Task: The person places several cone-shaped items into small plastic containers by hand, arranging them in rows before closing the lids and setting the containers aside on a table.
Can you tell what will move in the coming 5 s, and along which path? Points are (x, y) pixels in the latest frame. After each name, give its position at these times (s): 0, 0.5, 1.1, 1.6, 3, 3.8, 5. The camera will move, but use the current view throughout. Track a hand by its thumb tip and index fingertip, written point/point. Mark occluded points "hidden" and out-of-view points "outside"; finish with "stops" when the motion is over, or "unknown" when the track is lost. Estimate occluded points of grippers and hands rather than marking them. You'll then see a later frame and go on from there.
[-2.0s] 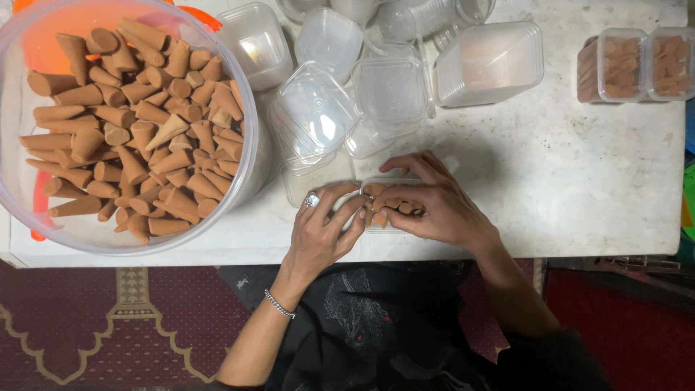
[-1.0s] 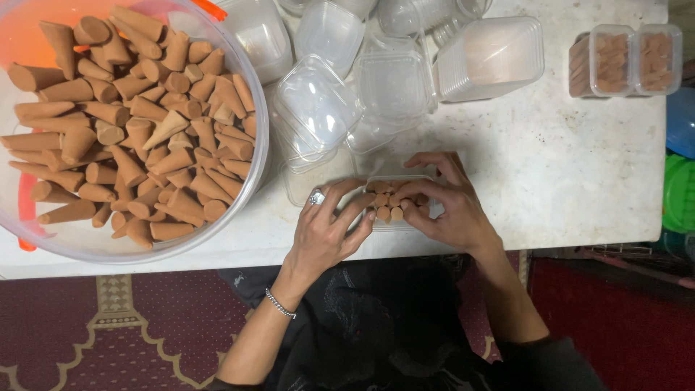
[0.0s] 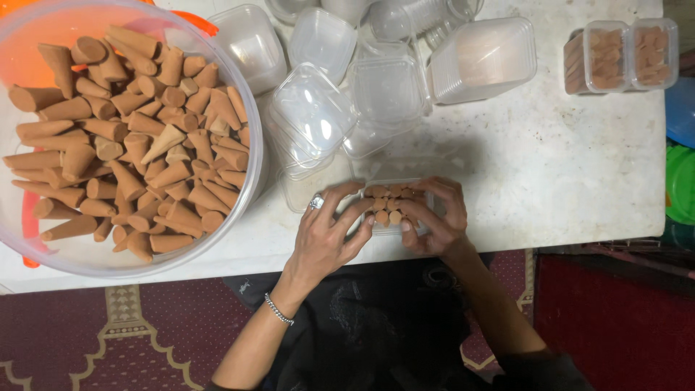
clear plastic container of brown cones: (395, 205) (397, 205) (395, 204) (396, 202) (396, 205) (398, 204) (392, 189)
left hand: (370, 215)/(372, 206) (374, 216)/(377, 207) (376, 215)/(378, 205) (383, 215)/(384, 206) (378, 221)/(378, 213) (394, 247)/(393, 232) (376, 182)/(375, 176)
right hand: (405, 222)/(397, 205) (398, 228)/(396, 212) (408, 221)/(403, 206) (401, 219)/(398, 206) (392, 216)/(389, 217) (419, 231)/(408, 228) (406, 184)/(398, 167)

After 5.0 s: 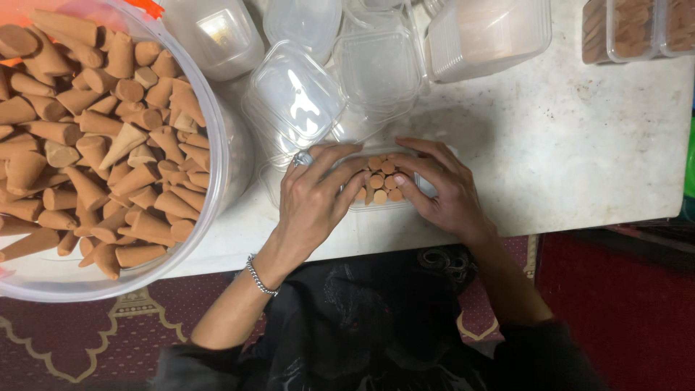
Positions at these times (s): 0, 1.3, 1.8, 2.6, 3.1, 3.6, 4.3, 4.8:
clear plastic container of brown cones: (384, 179) (376, 176) (381, 178) (374, 181) stops
left hand: (366, 172)/(365, 166) (368, 194)/(360, 167) (364, 195)/(357, 178) (361, 211)/(356, 199) (356, 220)/(354, 206) (358, 223)/(353, 209) (340, 203)/(341, 193) (341, 180)/(341, 178)
right hand: (399, 174)/(390, 155) (393, 173)/(386, 166) (389, 181)/(378, 174) (362, 180)/(358, 182) (353, 187)/(367, 193) (355, 188)/(372, 200) (358, 182)/(379, 193) (362, 187)/(375, 197)

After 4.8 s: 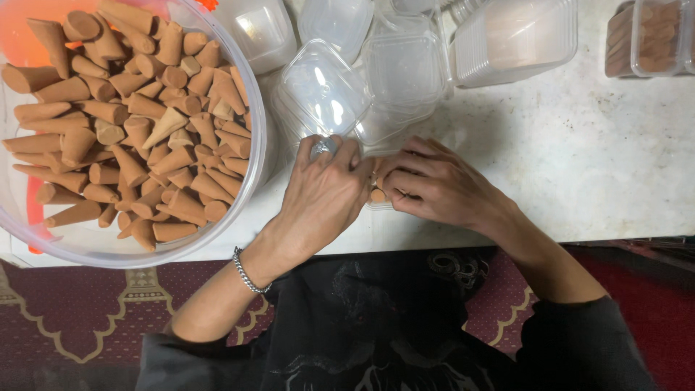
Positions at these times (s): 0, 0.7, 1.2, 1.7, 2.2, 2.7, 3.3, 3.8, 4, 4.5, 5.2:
clear plastic container of brown cones: (393, 181) (396, 180) (395, 181) (396, 181) (396, 180) (396, 178) (398, 178) (397, 178) (398, 178) (396, 179) (414, 184)
clear plastic lid: (324, 164) (324, 164) (324, 164) (324, 164) (324, 164) (324, 164) (324, 164) (328, 168) (327, 173) (325, 198) (410, 180)
left hand: (364, 175)/(364, 173) (371, 176)/(359, 184) (371, 179)/(367, 176) (368, 178)/(362, 181) (352, 183)/(358, 176) (369, 219)/(372, 204) (369, 217)/(369, 203) (329, 193)/(334, 150) (333, 200)/(324, 153) (338, 229)/(311, 180) (420, 218)/(416, 157)
right hand: (385, 182)/(397, 192) (387, 182)/(384, 186) (382, 183)/(383, 183) (384, 184)/(386, 186) (407, 169)/(400, 174) (406, 186)/(387, 185) (415, 175)/(395, 166) (431, 162)/(419, 146) (429, 166)/(420, 152) (407, 206)/(409, 183) (425, 215)/(425, 172)

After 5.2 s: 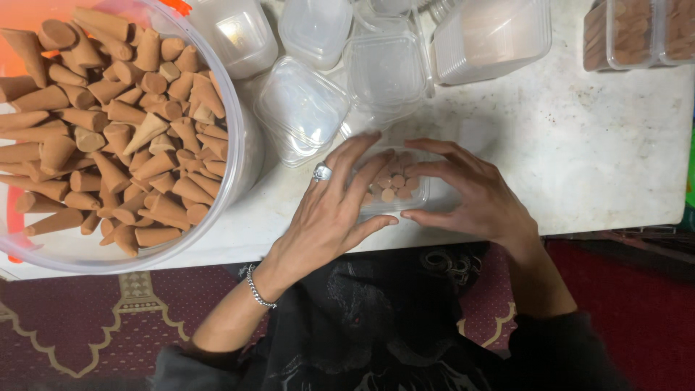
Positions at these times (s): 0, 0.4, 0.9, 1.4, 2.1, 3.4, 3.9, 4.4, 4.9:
clear plastic container of brown cones: (393, 182) (388, 180) (389, 182) (394, 181) (390, 183) (370, 201) (371, 190) (370, 207) (367, 212)
clear plastic lid: (389, 179) (387, 177) (387, 178) (392, 178) (389, 179) (368, 200) (369, 189) (368, 206) (365, 211)
left hand: (401, 216)/(393, 155) (381, 208)/(362, 142) (377, 203)/(361, 144) (407, 186)/(400, 148) (384, 170)/(403, 145) (352, 166)/(361, 144) (352, 176)/(336, 138) (345, 184)/(355, 154) (348, 177)/(361, 160)
right hand: (407, 213)/(404, 171) (406, 209)/(401, 156) (400, 218)/(392, 149) (390, 221)/(402, 145) (397, 179)/(402, 135) (390, 197)/(383, 176) (393, 206)/(400, 166) (400, 168)/(359, 156) (376, 171)/(353, 170)

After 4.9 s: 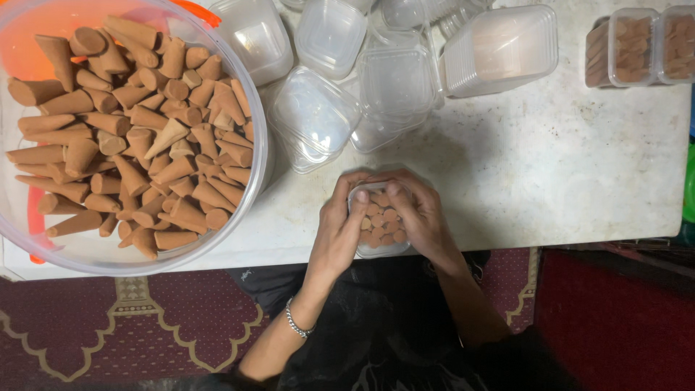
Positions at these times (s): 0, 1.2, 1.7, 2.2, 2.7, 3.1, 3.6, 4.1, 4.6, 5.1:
clear plastic container of brown cones: (380, 219) (395, 176) (382, 204) (385, 185) (443, 181) (510, 170) (565, 134) (604, 71) (605, 36) (613, 34)
clear plastic lid: (380, 218) (395, 173) (383, 203) (384, 183) (444, 179) (514, 168) (571, 131) (610, 67) (612, 32) (620, 30)
left hand: (364, 184)/(374, 168) (415, 222)/(348, 157) (368, 206)/(363, 167) (353, 187)/(349, 152) (428, 190)/(403, 155) (505, 190)/(480, 140) (550, 146)/(534, 104) (578, 95)/(568, 52) (576, 69)/(567, 27) (580, 81)/(580, 29)
right hand: (391, 180)/(366, 178) (429, 188)/(423, 152) (410, 191)/(419, 149) (380, 229)/(415, 159) (415, 205)/(459, 174) (479, 190)/(525, 176) (529, 167)/(580, 145) (575, 115)/(617, 84) (588, 78)/(622, 50) (591, 79)/(629, 50)

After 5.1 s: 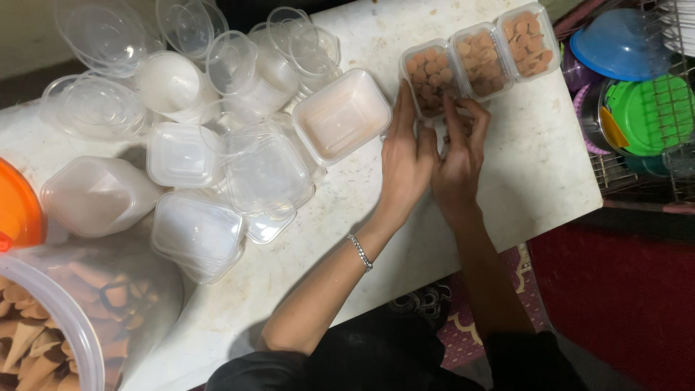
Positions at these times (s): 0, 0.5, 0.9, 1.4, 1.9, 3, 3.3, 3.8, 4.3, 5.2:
empty clear plastic container: (342, 114) (342, 114) (338, 114) (332, 115) (295, 196) (292, 280) (280, 290) (280, 289) (273, 292) (273, 292)
left hand: (423, 126)/(404, 81) (373, 187)/(363, 162) (336, 165)/(278, 109) (334, 171)/(264, 107) (246, 233)/(213, 169) (274, 343)/(241, 308) (264, 340)/(233, 300) (261, 341)/(221, 285) outside outside
right hand: (432, 121)/(449, 91) (409, 138)/(413, 124) (371, 110)/(372, 96) (375, 110)/(378, 110) (314, 237)/(313, 175) (319, 307)/(298, 256) (310, 314)/(289, 256) (302, 316)/(273, 252) (224, 348)/(189, 308) outside

